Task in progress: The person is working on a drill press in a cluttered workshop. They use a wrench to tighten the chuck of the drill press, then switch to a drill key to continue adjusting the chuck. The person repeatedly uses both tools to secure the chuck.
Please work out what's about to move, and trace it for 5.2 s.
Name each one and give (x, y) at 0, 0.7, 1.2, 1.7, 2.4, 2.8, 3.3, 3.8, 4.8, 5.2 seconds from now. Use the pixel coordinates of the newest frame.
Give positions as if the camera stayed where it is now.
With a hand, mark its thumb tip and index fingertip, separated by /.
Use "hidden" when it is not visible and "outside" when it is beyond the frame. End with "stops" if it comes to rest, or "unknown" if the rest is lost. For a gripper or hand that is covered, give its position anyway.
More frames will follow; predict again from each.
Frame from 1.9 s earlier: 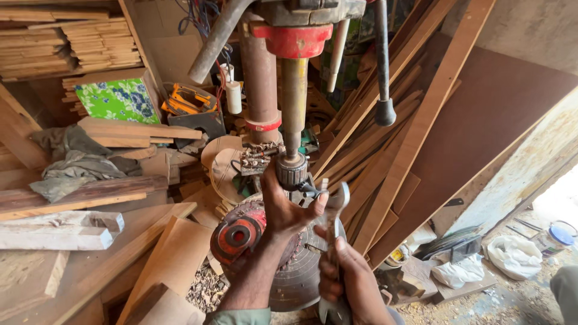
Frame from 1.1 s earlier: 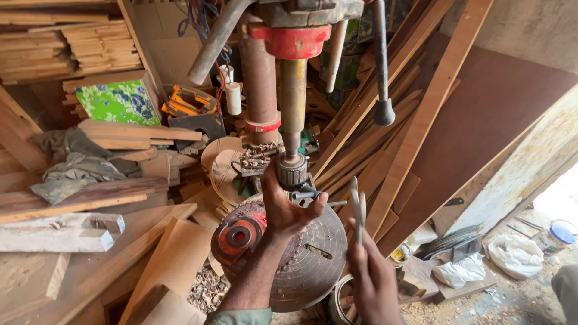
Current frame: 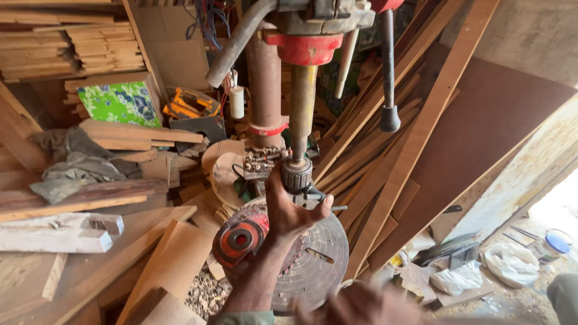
silver open-ended wrench: (325, 316) (314, 315) (340, 275) (321, 271) (327, 273) stops
T-handle chuck key: (317, 196) (316, 194) (316, 193) (319, 195) (313, 189) (317, 186) (328, 177) (334, 182) hidden hidden
ribbed metal drill chuck: (297, 175) (296, 173) (296, 173) (297, 174) (300, 174) (299, 168) (307, 172) (308, 164) (310, 170) (306, 167)
left hand: (330, 196)/(286, 157) (327, 195)/(284, 157) (329, 197)/(284, 157) (330, 200)/(293, 160) (297, 183)/(303, 157) (312, 157)/(314, 158) (334, 193)/(311, 156) (343, 177)/(339, 163) (351, 180)/(354, 157) (336, 178)/(342, 163)
right hand: (362, 286)/(331, 261) (342, 289)/(314, 271) (334, 291)/(333, 271) (318, 278)/(327, 255) (310, 197)/(317, 192) (313, 184)/(315, 184) (333, 180)/(320, 180) (320, 174)/(316, 169) (319, 178)/(311, 172) (319, 176)/(310, 174)

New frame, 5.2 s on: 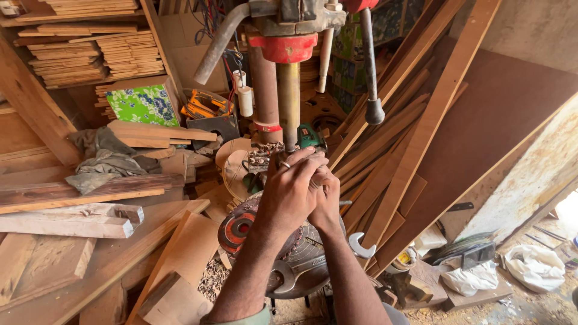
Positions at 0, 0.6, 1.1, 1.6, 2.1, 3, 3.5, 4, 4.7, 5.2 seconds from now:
T-handle chuck key: hidden hidden (311, 167) (321, 179) (333, 192) (311, 184) (310, 188) (304, 177) stops
left hand: (319, 172)/(323, 158) (325, 179)/(308, 156) (303, 169)/(300, 157) (302, 169)/(297, 163) (305, 166)/(293, 145) (294, 164)/(292, 154) (291, 176)/(284, 141) (306, 182)/(275, 145) (302, 184)/(280, 151) (298, 186)/(276, 150)
right hand: (307, 170)/(300, 169) (316, 170)/(307, 171) (323, 175)/(317, 186) (353, 174)/(342, 193) (332, 198)/(334, 185) (310, 186)/(311, 177) (312, 183)/(309, 180) (305, 179)/(307, 168) (307, 175)/(307, 168) (305, 178)/(301, 177)

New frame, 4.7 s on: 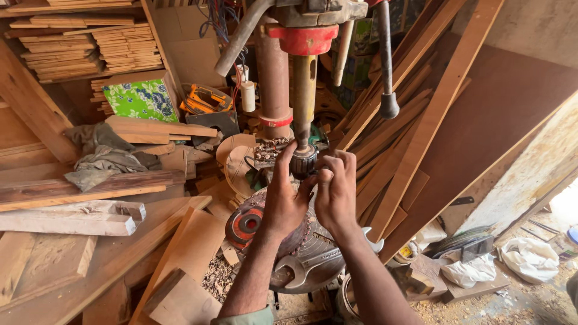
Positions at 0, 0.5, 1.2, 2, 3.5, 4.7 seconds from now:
silver open-ended wrench: (327, 256) (327, 256) (327, 256) (327, 256) (355, 267) (371, 288)
left hand: (315, 177)/(293, 143) (310, 179)/(289, 143) (335, 189)/(298, 129) (331, 172)/(286, 138) stops
right hand: (321, 168)/(320, 161) (320, 171)/(314, 171) (319, 171)/(320, 174) (343, 209)/(343, 206) (367, 217)/(362, 209) (367, 234)/(350, 235)

